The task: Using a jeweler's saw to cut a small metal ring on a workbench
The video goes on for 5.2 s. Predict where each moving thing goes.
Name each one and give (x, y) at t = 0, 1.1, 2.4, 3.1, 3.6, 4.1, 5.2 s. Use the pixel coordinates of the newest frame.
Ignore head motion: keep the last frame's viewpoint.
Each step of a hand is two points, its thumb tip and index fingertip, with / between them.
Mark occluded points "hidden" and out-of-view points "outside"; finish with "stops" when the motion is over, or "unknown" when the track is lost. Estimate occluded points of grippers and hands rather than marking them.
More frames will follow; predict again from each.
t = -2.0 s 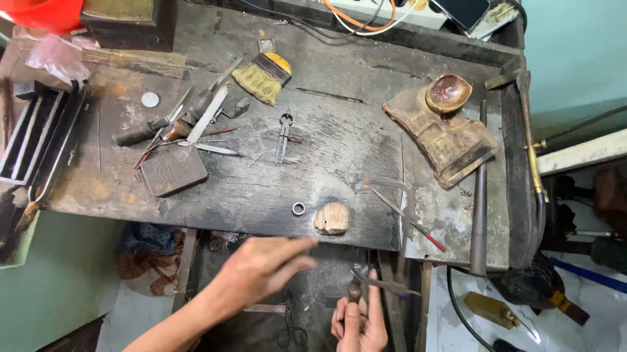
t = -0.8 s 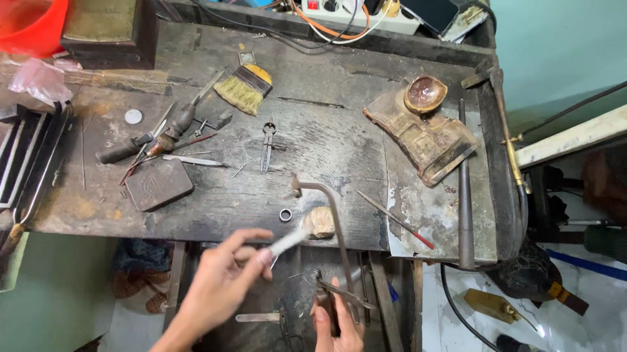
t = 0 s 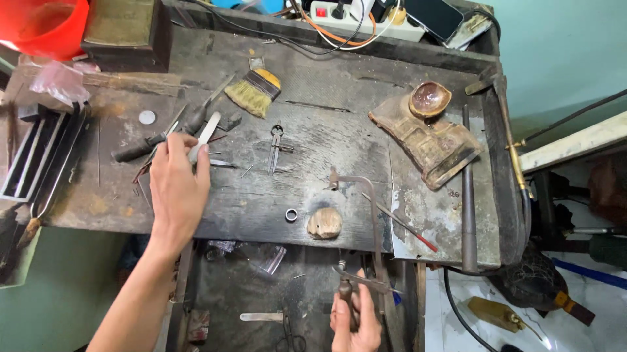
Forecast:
jeweler's saw: (374, 244) (326, 239) (310, 221) (311, 220) (321, 221) (311, 220) (309, 217)
small silver ring: (291, 214) (306, 214) stops
left hand: (202, 148)/(193, 147) (305, 219)/(305, 213) (302, 215)/(303, 216) stops
right hand: (343, 302)/(365, 276) (326, 296)/(327, 281) (314, 274)/(317, 254) (314, 272)/(318, 254) (323, 277)/(324, 259) (314, 273)/(317, 259) (314, 272)/(318, 253)

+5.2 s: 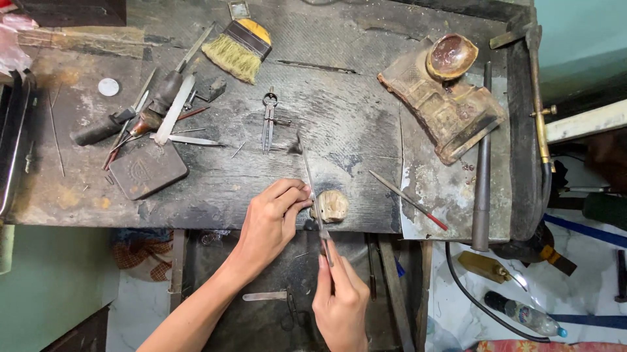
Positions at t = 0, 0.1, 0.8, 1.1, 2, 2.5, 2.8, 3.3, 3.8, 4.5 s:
jeweler's saw: (315, 201) (320, 224) (328, 204) (320, 199) (318, 205) (320, 220) (318, 211) (320, 209) (327, 214) (318, 207)
right hand: (322, 262)/(326, 241) (328, 284)/(330, 264) (330, 267)/(331, 248) (324, 259)/(327, 240) (323, 265)/(326, 245) (328, 283)/(331, 261) (325, 276)/(329, 253) (326, 271)/(329, 249) (333, 279)/(335, 258) (326, 270)/(327, 253)

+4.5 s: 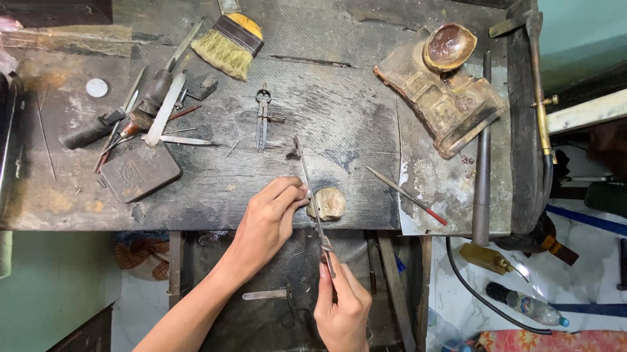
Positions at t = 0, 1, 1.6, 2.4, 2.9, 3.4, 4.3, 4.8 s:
jeweler's saw: (313, 205) (311, 197) (324, 225) (313, 208) (312, 203) (320, 226) (309, 193) (317, 225)
right hand: (323, 269)/(325, 252) (321, 257)/(321, 236) (332, 289)/(332, 272) (322, 271)/(325, 250) (322, 267)/(325, 245) (328, 291)/(328, 271) (316, 252)/(318, 232) (324, 290)/(326, 273)

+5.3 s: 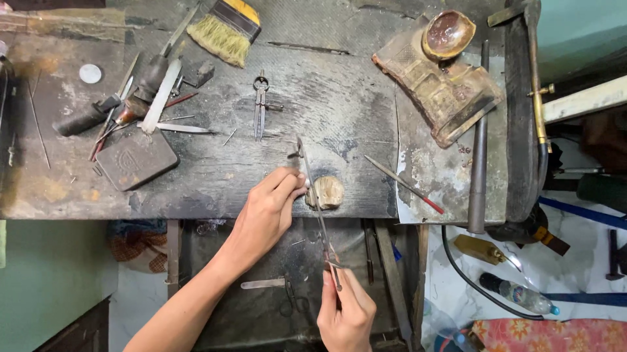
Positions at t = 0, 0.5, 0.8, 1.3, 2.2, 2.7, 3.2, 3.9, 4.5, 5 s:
jeweler's saw: (318, 211) (313, 195) (310, 191) (307, 181) (316, 207) (320, 213) (313, 209) (309, 196) (307, 183) (319, 208)
right hand: (328, 276)/(326, 265) (323, 257)/(327, 235) (319, 253)/(322, 234) (316, 243)/(318, 222) (322, 270)/(325, 251) (327, 275)/(326, 259) (322, 270)/(326, 247) (317, 258)/(321, 233) (312, 242)/(314, 220) (325, 272)/(325, 253)

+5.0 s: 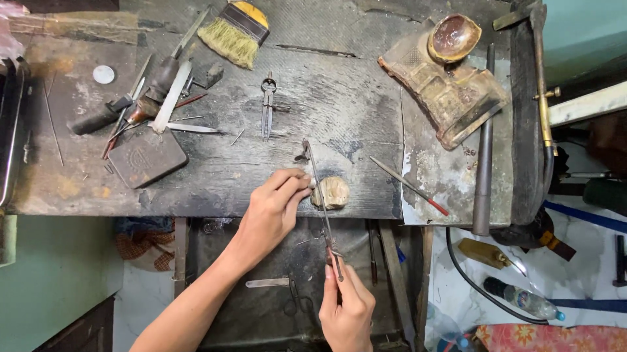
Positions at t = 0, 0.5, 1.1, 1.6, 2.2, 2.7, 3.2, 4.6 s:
jeweler's saw: (324, 208) (320, 198) (323, 213) (333, 205) (317, 192) (316, 188) (317, 201) (324, 216)
left hand: (306, 190)/(308, 186) (305, 185)/(302, 195) stops
right hand: (330, 271)/(330, 252) (326, 255)/(326, 235) (331, 276)/(332, 257) (335, 272)/(336, 251) (326, 253)/(326, 235) (321, 247)/(323, 226) (322, 260)/(324, 240) (327, 273)/(330, 258)

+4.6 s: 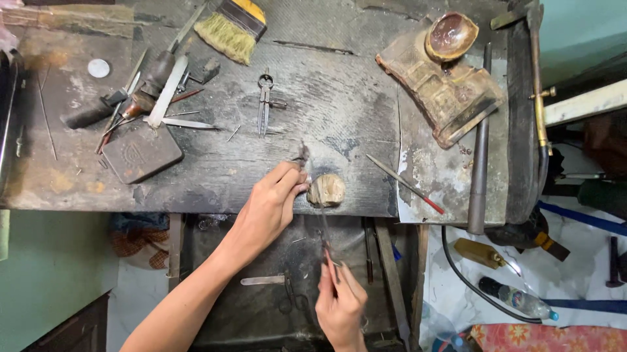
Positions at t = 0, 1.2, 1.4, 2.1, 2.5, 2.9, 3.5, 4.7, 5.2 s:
jeweler's saw: (320, 213) (379, 208) (392, 216) (383, 214) (381, 215) (381, 215) (377, 217) (342, 233) (357, 223)
small silver ring: (308, 179) (294, 184) stops
white wax stick: (168, 91) (168, 91) (168, 91) (168, 91) (168, 91) (168, 91) (168, 88) (313, 247) (179, 79)
left hand: (302, 182)/(298, 190) (296, 226)/(284, 226) (306, 257)/(324, 244) (276, 260)/(300, 260) (273, 266)/(292, 266) (197, 143)/(184, 128) (155, 109)/(145, 101) (300, 262)/(305, 272) (181, 107)/(166, 104)
right hand: (323, 270)/(325, 255) (357, 269)/(367, 251) (346, 267)/(356, 246) (342, 266)/(354, 249) (342, 266)/(353, 250) (343, 269)/(354, 252) (341, 270)/(354, 252) (326, 284)/(333, 264) (333, 275)/(341, 257)

